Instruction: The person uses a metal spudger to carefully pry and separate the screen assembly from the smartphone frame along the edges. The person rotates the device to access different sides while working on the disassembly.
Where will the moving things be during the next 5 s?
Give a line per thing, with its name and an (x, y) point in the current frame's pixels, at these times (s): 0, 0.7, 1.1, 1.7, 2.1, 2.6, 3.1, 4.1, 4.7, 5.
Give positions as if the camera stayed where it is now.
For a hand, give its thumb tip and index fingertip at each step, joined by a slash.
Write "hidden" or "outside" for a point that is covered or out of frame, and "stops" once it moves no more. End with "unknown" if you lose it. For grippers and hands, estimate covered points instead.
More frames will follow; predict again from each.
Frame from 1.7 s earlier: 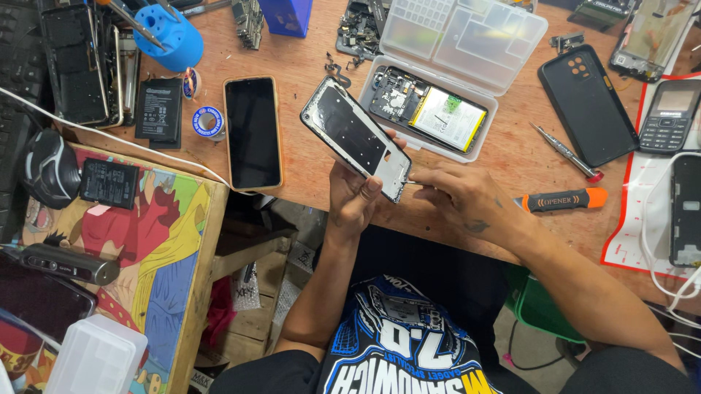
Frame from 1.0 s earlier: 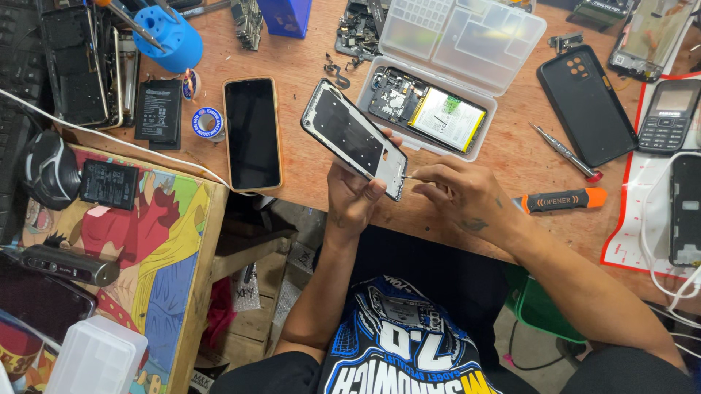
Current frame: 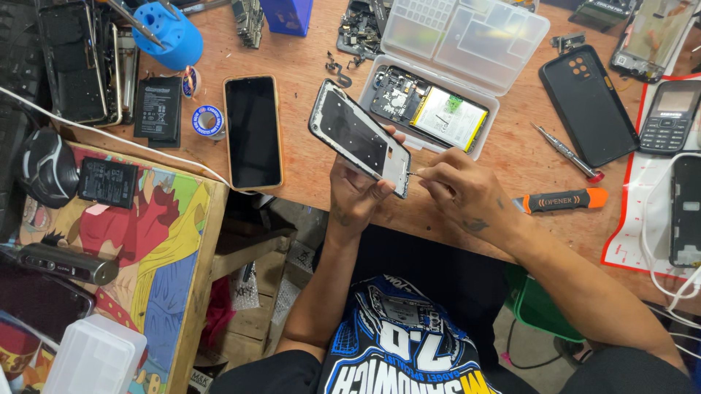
black and silver smartphone frame: (360, 138) (360, 138) (358, 137) (355, 136) (354, 140) (364, 164) (363, 179) (327, 154) (314, 146) (325, 145)
thin metal spudger: (422, 176) (420, 179) (421, 184) (422, 187) (419, 176) (431, 176) (429, 169) (429, 189) (418, 211) (437, 206)
left hand: (393, 185)/(380, 133) (394, 184)/(378, 130) (391, 183)/(380, 134) (386, 179)/(376, 133) (388, 184)/(377, 136) (409, 196)/(371, 130) (414, 207)/(389, 150) (367, 182)/(333, 122) (349, 175)/(318, 116) (364, 182)/(334, 114)
right hand: (424, 184)/(422, 174) (432, 190)/(413, 173) (426, 196)/(411, 176) (423, 200)/(411, 179) (423, 186)/(416, 172) (429, 185)/(424, 162) (431, 172)/(428, 163) (427, 195)/(419, 182) (410, 218)/(392, 197) (415, 217)/(418, 199)

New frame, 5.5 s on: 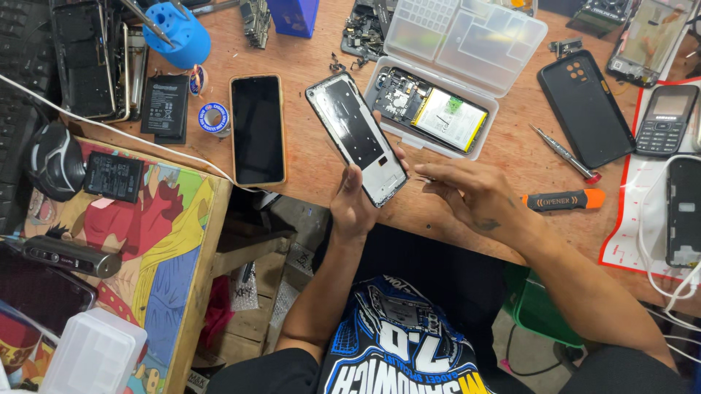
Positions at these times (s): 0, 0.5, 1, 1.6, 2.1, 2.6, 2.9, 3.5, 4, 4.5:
black and silver smartphone frame: (357, 140) (360, 141) (371, 143) (394, 129) (412, 136) (420, 135) (427, 131) (435, 112) stops
thin metal spudger: (428, 181) (419, 186) (422, 188) (424, 191) (437, 201) (438, 201) (446, 197) (452, 188) stops
left hand: (349, 167)/(373, 117) (372, 183)/(374, 120) (376, 185)/(390, 132) (356, 150)/(414, 142) (374, 152)/(429, 150) (383, 152)/(438, 149) (392, 148)/(443, 146) (399, 130)/(457, 134) (398, 131)/(456, 132) (398, 134)/(451, 137)
right hand: (435, 188)/(418, 166) (431, 193)/(419, 180) (429, 193)/(417, 189) (438, 196)/(426, 187) (453, 211)/(435, 197) (457, 217)/(436, 197) (454, 209)/(445, 194) (454, 194)/(459, 182) (452, 195)/(456, 183) (450, 202)/(458, 187)

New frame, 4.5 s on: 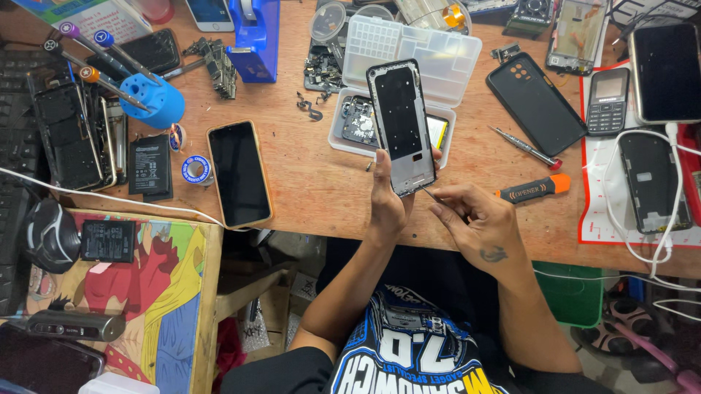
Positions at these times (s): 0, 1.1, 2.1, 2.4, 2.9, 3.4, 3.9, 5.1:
black and silver smartphone frame: (401, 127) (395, 130) (387, 126) (394, 128) (395, 128) (384, 128) stops
thin metal spudger: (436, 198) (430, 200) (427, 192) (424, 193) (425, 196) (424, 198) (425, 194) (414, 198)
left hand: (374, 152)/(425, 146) (375, 158)/(420, 145) (372, 159)/(414, 141) (376, 157)/(417, 144) (377, 157)/(418, 145) (366, 157)/(410, 143) stops
right hand: (434, 207)/(439, 192) (428, 210)/(429, 190) (429, 197)/(426, 185) (436, 200)/(426, 187) (428, 203)/(424, 188) (422, 202)/(424, 189) (423, 198)/(422, 185) (419, 203)/(413, 189)

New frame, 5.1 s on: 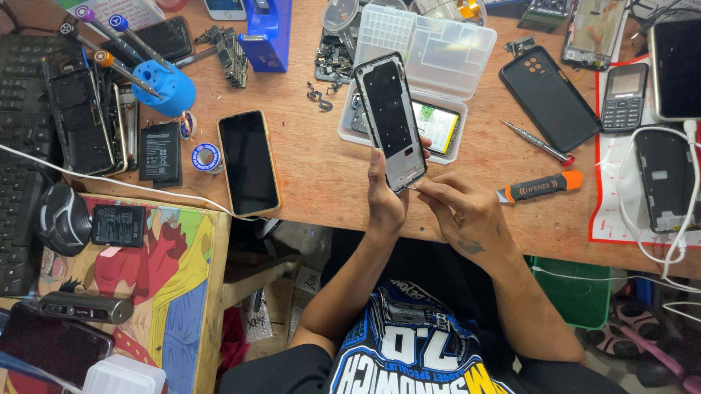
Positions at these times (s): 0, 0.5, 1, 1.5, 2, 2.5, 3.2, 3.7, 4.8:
thin metal spudger: (422, 193) (421, 195) (419, 196) (423, 198) (425, 198) (437, 196) (423, 207) (421, 199) (425, 209)
right hand: (426, 198)/(420, 183) (424, 203)/(418, 186) (423, 198)/(421, 189) (414, 200)/(414, 190) (418, 202)/(418, 190) (424, 198)/(428, 183) (412, 210)/(413, 195) (419, 203)/(416, 188) (410, 211)/(416, 197)

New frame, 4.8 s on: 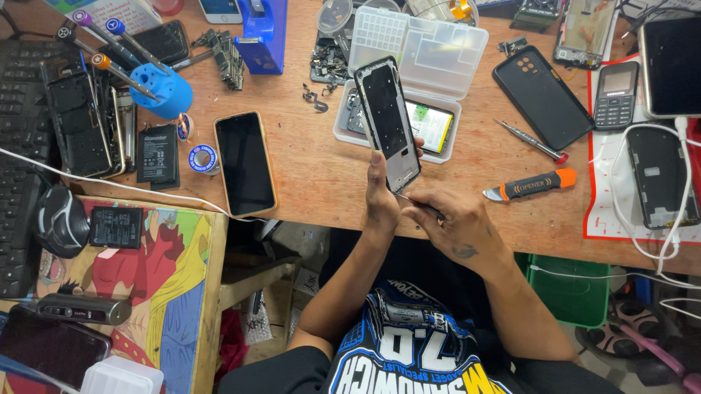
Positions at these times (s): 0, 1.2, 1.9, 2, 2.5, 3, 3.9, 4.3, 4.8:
black and silver smartphone frame: (388, 125) (387, 126) (388, 125) (387, 129) (388, 126) (388, 126) (383, 128) (384, 128) (415, 132)
thin metal spudger: (422, 209) (418, 204) (418, 203) (435, 189) (423, 200) (421, 210) (430, 200) (423, 205) (426, 204)
left hand: (372, 154)/(411, 140) (369, 156)/(413, 142) (370, 158)/(415, 145) (369, 159)/(415, 145) (368, 156)/(416, 140) (370, 155)/(412, 139) (369, 158)/(406, 137) (373, 160)/(408, 136) (399, 161)/(436, 155)
right hand: (407, 211)/(413, 197) (407, 208)/(410, 198) (410, 209)/(412, 199) (430, 193)/(426, 183) (416, 209)/(419, 195) (407, 218)/(412, 199) (412, 207)/(419, 187) (406, 204)/(407, 191) (410, 211)/(417, 204)

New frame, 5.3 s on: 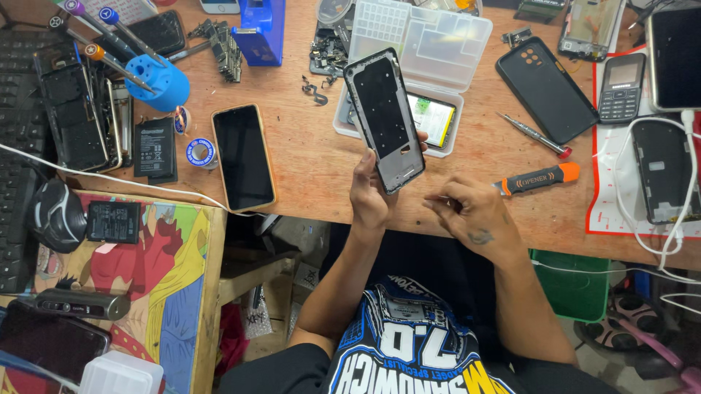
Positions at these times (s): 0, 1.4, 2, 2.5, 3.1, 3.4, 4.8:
black and silver smartphone frame: (384, 120) (402, 126) (396, 125) (382, 123) (382, 122) (383, 122) (377, 124)
thin metal spudger: (444, 202) (419, 195) (418, 195) (415, 194) (413, 196) (413, 194) (469, 175)
left hand: (366, 152)/(409, 133) (379, 159)/(416, 142) (378, 159)/(413, 139) (364, 155)/(405, 138) stops
right hand: (427, 204)/(430, 196) (427, 197)/(412, 183) (417, 205)/(416, 190) (410, 196)/(413, 183) (409, 203)/(413, 189) (412, 198)/(411, 187) (458, 172)/(461, 166)

